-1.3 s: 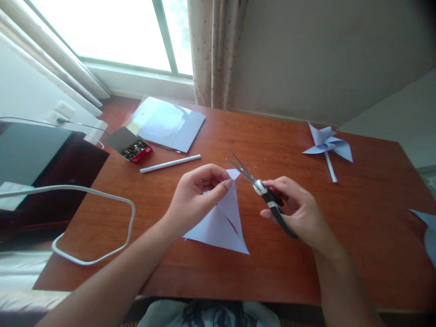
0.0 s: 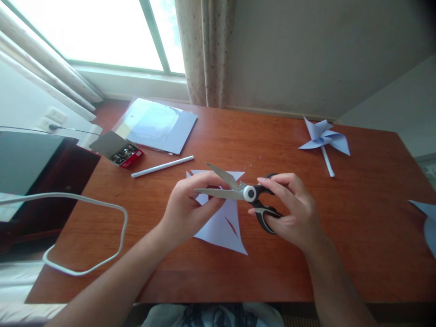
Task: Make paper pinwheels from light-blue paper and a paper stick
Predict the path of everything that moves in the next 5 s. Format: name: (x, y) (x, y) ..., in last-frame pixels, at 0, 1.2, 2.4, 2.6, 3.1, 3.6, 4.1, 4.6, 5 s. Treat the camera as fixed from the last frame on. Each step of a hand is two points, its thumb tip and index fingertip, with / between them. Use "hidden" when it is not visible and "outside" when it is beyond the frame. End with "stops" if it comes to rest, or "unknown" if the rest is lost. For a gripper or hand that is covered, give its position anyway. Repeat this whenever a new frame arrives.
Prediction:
black and white scissors: (250, 193) (250, 195) (277, 172) (276, 165) (290, 162) (282, 163) stops
light-blue paper square with diagonal cuts: (221, 216) (221, 217) (220, 215) (219, 215) (219, 214) (219, 215) (217, 216) (223, 218) (221, 226)
right hand: (253, 208)/(258, 181) (256, 205)/(258, 180) (282, 189)/(267, 179) (283, 186)/(282, 171) (291, 178)/(299, 168) (285, 180)/(290, 169) (275, 186)/(275, 173) (238, 191)/(234, 190) (235, 193)/(233, 195)

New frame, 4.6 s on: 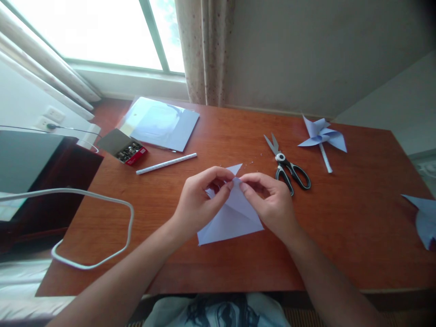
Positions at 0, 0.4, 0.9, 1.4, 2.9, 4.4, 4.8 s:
light-blue paper square with diagonal cuts: (228, 211) (225, 219) (220, 220) (218, 219) (220, 211) (222, 190) (226, 219)
left hand: (234, 185)/(234, 182) (232, 185)/(235, 182) (237, 186)/(234, 187) (237, 183)/(234, 187) (220, 168)/(220, 170) (213, 161)/(209, 163) (235, 189)/(233, 192)
right hand: (241, 185)/(238, 185) (239, 188)/(237, 189) (236, 191)/(233, 190) (234, 193)/(230, 194) (240, 188)/(238, 190) (280, 163)/(263, 171) (241, 186)/(241, 184)

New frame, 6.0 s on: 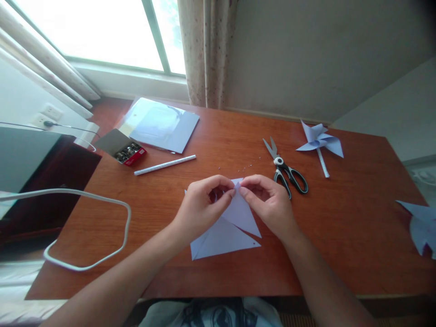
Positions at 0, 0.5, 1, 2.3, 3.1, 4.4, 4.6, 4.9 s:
right hand: (239, 190)/(239, 189) (242, 191)/(237, 191) (243, 191)/(236, 189) (239, 191)/(239, 191) (240, 192)/(240, 194) (241, 194)/(241, 198) stops

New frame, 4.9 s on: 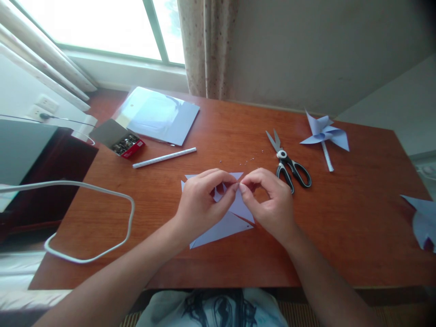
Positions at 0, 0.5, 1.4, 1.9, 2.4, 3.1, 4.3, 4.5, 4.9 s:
right hand: (243, 187)/(243, 192) (242, 183)/(239, 185) (239, 187)/(243, 186) (239, 185)/(244, 185) (240, 184)/(244, 184) (242, 187)/(243, 190) (240, 188)/(242, 192) (247, 183)/(248, 188) (284, 171)/(290, 158)

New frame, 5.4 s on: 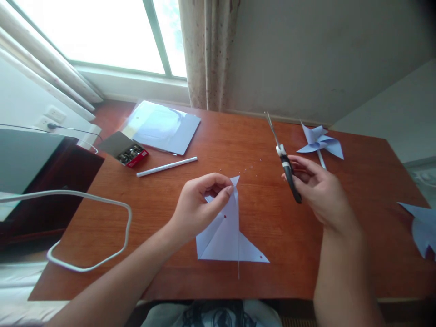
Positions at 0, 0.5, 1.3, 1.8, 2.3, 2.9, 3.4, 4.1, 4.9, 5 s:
black and white scissors: (283, 155) (247, 188) (247, 187) (248, 188) (249, 187) (269, 169) (289, 162) stops
light-blue paper square with diagonal cuts: (225, 222) (222, 215) (220, 215) (216, 218) (216, 218) (218, 219) (218, 220) (220, 219) stops
left hand: (234, 191)/(232, 194) (228, 186)/(230, 183) (225, 186)/(228, 183) (224, 186)/(228, 186) (224, 186)/(228, 183) (230, 186)/(229, 189) (231, 187)/(230, 189) stops
right hand: (284, 177)/(285, 161) (249, 212)/(248, 178) (249, 209)/(251, 175) (253, 207)/(252, 176) (253, 203)/(254, 175) (274, 181)/(267, 190) (288, 175)/(293, 166) (290, 174)/(293, 174) (242, 199)/(242, 190) (234, 204)/(234, 196)

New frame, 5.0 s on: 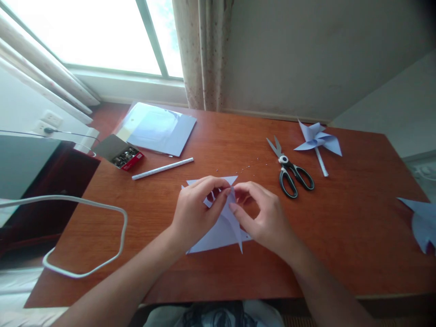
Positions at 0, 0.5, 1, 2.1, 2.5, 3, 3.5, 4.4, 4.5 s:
light-blue paper square with diagonal cuts: (219, 222) (226, 223) (221, 225) (236, 205) (237, 202) (227, 188) (226, 209) (234, 220) (230, 222)
left hand: (227, 190)/(228, 192) (227, 195)/(234, 191) (232, 192)/(230, 193) (213, 169)/(209, 161) (217, 172)/(214, 168) (206, 163)/(199, 165) (222, 178)/(215, 179) (228, 195)/(232, 195) (226, 193)/(231, 191)
right hand: (231, 206)/(230, 197) (237, 195)/(232, 198) (235, 201)/(230, 204) (260, 178)/(260, 180) (264, 178)/(260, 181) (262, 175)/(261, 189) (281, 168)/(274, 167) (240, 189)/(240, 191) (240, 190)/(241, 192)

